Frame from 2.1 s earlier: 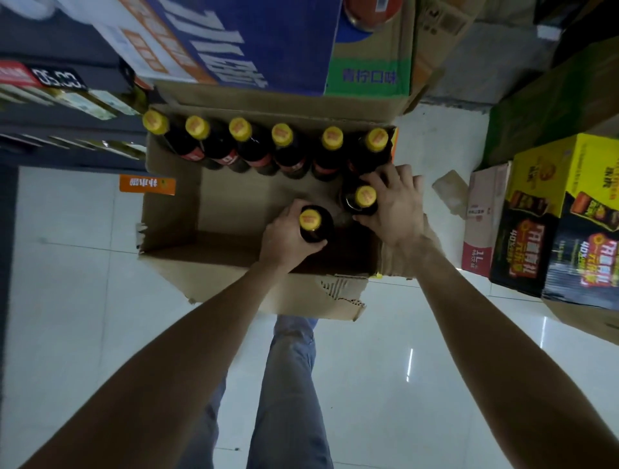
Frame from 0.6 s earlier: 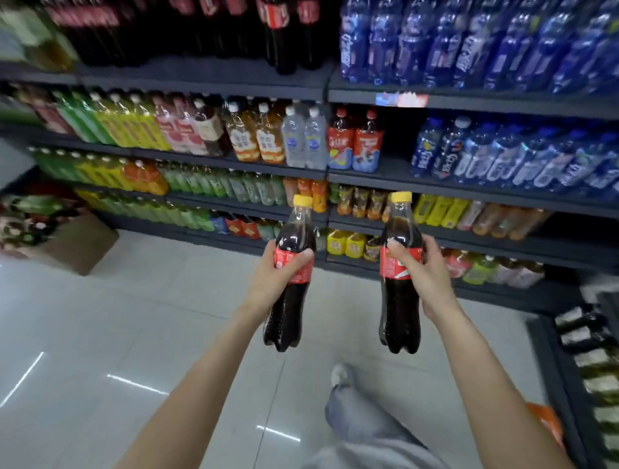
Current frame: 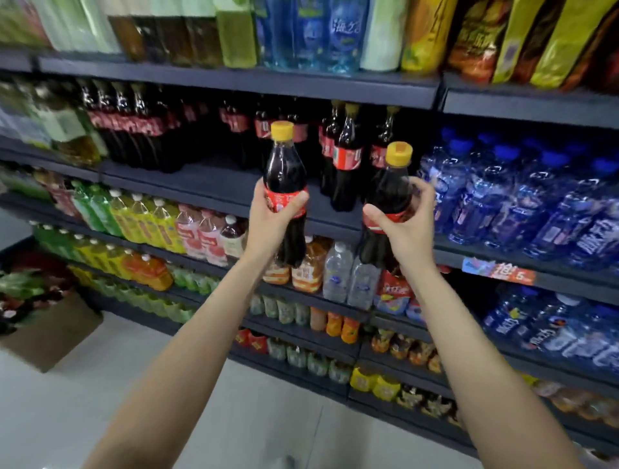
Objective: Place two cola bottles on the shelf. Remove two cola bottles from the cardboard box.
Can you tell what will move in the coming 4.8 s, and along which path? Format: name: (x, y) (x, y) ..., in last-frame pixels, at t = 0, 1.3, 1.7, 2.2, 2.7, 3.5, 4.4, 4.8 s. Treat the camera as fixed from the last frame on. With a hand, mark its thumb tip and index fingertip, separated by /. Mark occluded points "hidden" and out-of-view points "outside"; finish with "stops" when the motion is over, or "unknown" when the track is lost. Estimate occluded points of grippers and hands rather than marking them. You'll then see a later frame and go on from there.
cola bottle with yellow cap: (286, 196) (307, 152) stops
cola bottle with yellow cap: (387, 208) (370, 168) stops
left hand: (305, 195)/(284, 179) (315, 165)/(292, 144) (321, 221)/(325, 209) outside unknown
right hand: (366, 210)/(400, 186) (354, 197)/(393, 165) (382, 249)/(394, 240) outside unknown

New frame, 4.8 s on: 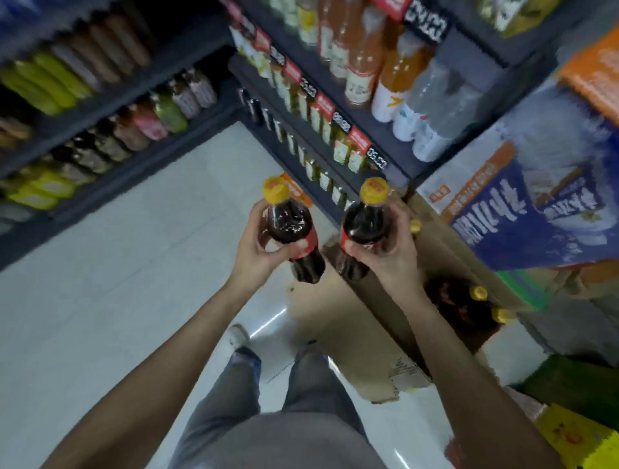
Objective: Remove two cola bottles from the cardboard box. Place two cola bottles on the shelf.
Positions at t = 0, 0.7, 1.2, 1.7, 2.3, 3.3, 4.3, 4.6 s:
cola bottle with yellow cap: (293, 232) outside outside outside outside outside stops
cola bottle with yellow cap: (363, 230) outside outside outside outside outside stops
left hand: (309, 244)/(286, 202) outside outside outside outside outside outside/(8, 276) (145, 252)/(158, 250)
right hand: (344, 250)/(372, 205) outside outside outside outside outside (35, 340)/(58, 327) (181, 333)/(196, 326)

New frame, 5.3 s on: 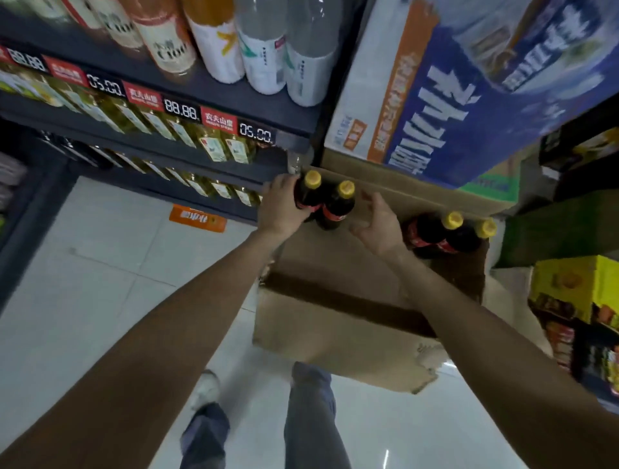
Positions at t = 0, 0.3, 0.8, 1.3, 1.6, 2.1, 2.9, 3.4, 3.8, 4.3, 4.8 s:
cola bottle with yellow cap: (308, 193) (308, 203) (301, 230) outside hidden hidden hidden hidden hidden hidden hidden
cola bottle with yellow cap: (337, 205) (337, 208) (367, 224) outside hidden hidden hidden hidden hidden hidden hidden
left hand: (312, 206)/(299, 178) (309, 220)/(297, 184) (317, 251)/(294, 208) outside unknown
right hand: (349, 224)/(364, 193) (332, 228)/(347, 190) (349, 245)/(381, 202) outside unknown

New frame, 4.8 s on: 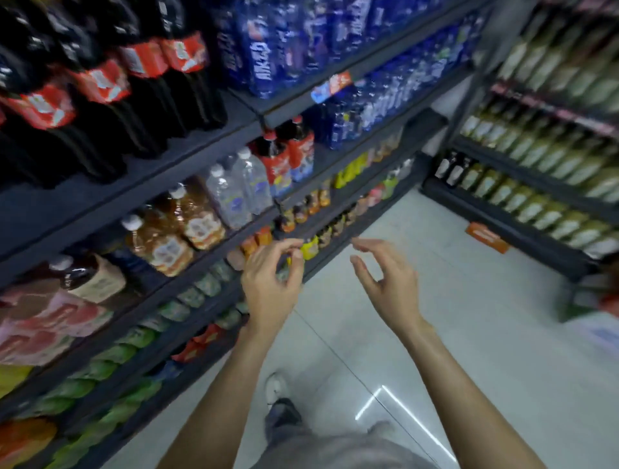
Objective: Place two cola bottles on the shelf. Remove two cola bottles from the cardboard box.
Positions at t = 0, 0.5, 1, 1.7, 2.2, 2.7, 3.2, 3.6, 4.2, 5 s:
cola bottle with yellow cap: outside outside outside outside outside outside outside outside (402, 362) outside
cola bottle with yellow cap: outside outside outside outside outside outside outside outside (400, 236) outside
left hand: (292, 247)/(298, 245) (522, 325)/(529, 319) outside outside outside outside outside outside (417, 322)/(345, 369) outside
right hand: (355, 255)/(355, 243) outside outside outside outside outside outside outside (415, 228)/(383, 198) outside

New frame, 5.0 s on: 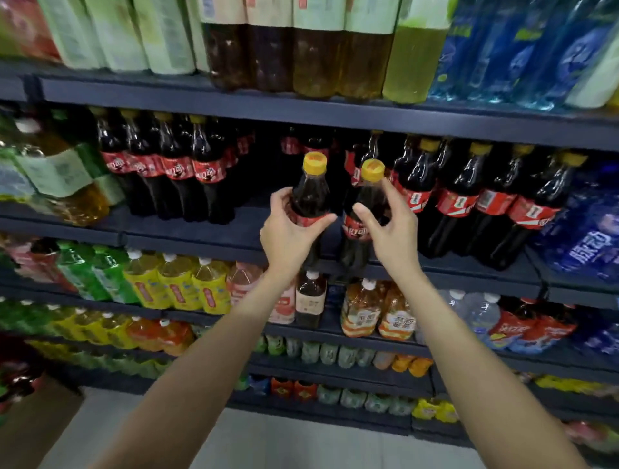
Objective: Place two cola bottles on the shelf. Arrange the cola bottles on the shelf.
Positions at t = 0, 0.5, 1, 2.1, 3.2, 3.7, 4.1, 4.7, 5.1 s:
cola bottle with yellow cap: (309, 206) (317, 182) (330, 179) (334, 176) (334, 176) (334, 176) (334, 176) (265, 168) (255, 159)
cola bottle with yellow cap: (362, 216) (358, 190) (360, 190) (359, 191) (359, 191) (359, 191) (359, 191) (333, 186) (289, 175)
cola bottle with yellow cap: (313, 156) (313, 156) (313, 156) (316, 157) (272, 151) (258, 149) (248, 147) (248, 147) hidden
left hand: (334, 214)/(294, 190) (337, 184)/(307, 160) (343, 199)/(321, 171) (294, 175)/(279, 141) (261, 187)/(255, 160) (219, 189)/(218, 173) (316, 207)/(308, 171) (280, 192)/(251, 164) (269, 183)/(240, 160)
right hand: (357, 202)/(378, 175) (346, 192)/(382, 158) (345, 208)/(382, 170) (305, 183)/(322, 157) (270, 176)/(295, 138) (258, 175)/(279, 138) (338, 217)/(355, 206) (316, 218)/(355, 187) (279, 206)/(312, 173)

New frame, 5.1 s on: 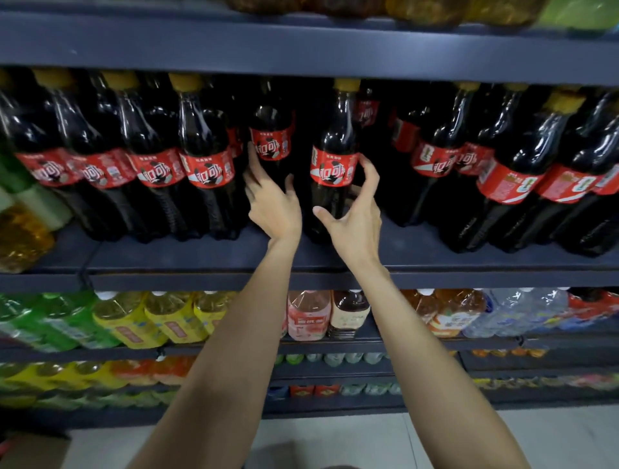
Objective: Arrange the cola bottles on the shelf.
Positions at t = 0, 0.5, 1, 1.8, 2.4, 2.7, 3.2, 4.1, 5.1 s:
cola bottle with yellow cap: (435, 159) (435, 159) (435, 159) (434, 157) (369, 143) (364, 144) (355, 139) (318, 128) (314, 128)
cola bottle with yellow cap: (333, 164) (265, 166) (256, 165) stops
cola bottle with yellow cap: (366, 113) (366, 113) (366, 113) (361, 115) (316, 114) (314, 113) (312, 114) hidden hidden
left hand: (290, 175)/(246, 146) (235, 205)/(196, 173) (270, 211)/(264, 188) (370, 145)/(340, 105) (316, 142)/(292, 115) (313, 146)/(293, 116) (321, 169)/(300, 135) (307, 205)/(316, 174) (330, 200)/(333, 176)
right hand: (315, 209)/(363, 158) (254, 211)/(303, 153) (287, 200)/(317, 161) (404, 183)/(459, 160) (346, 171)/(393, 137) (342, 173)/(388, 132) (340, 179)/(376, 135) (308, 160)/(337, 121) (335, 180)/(347, 144)

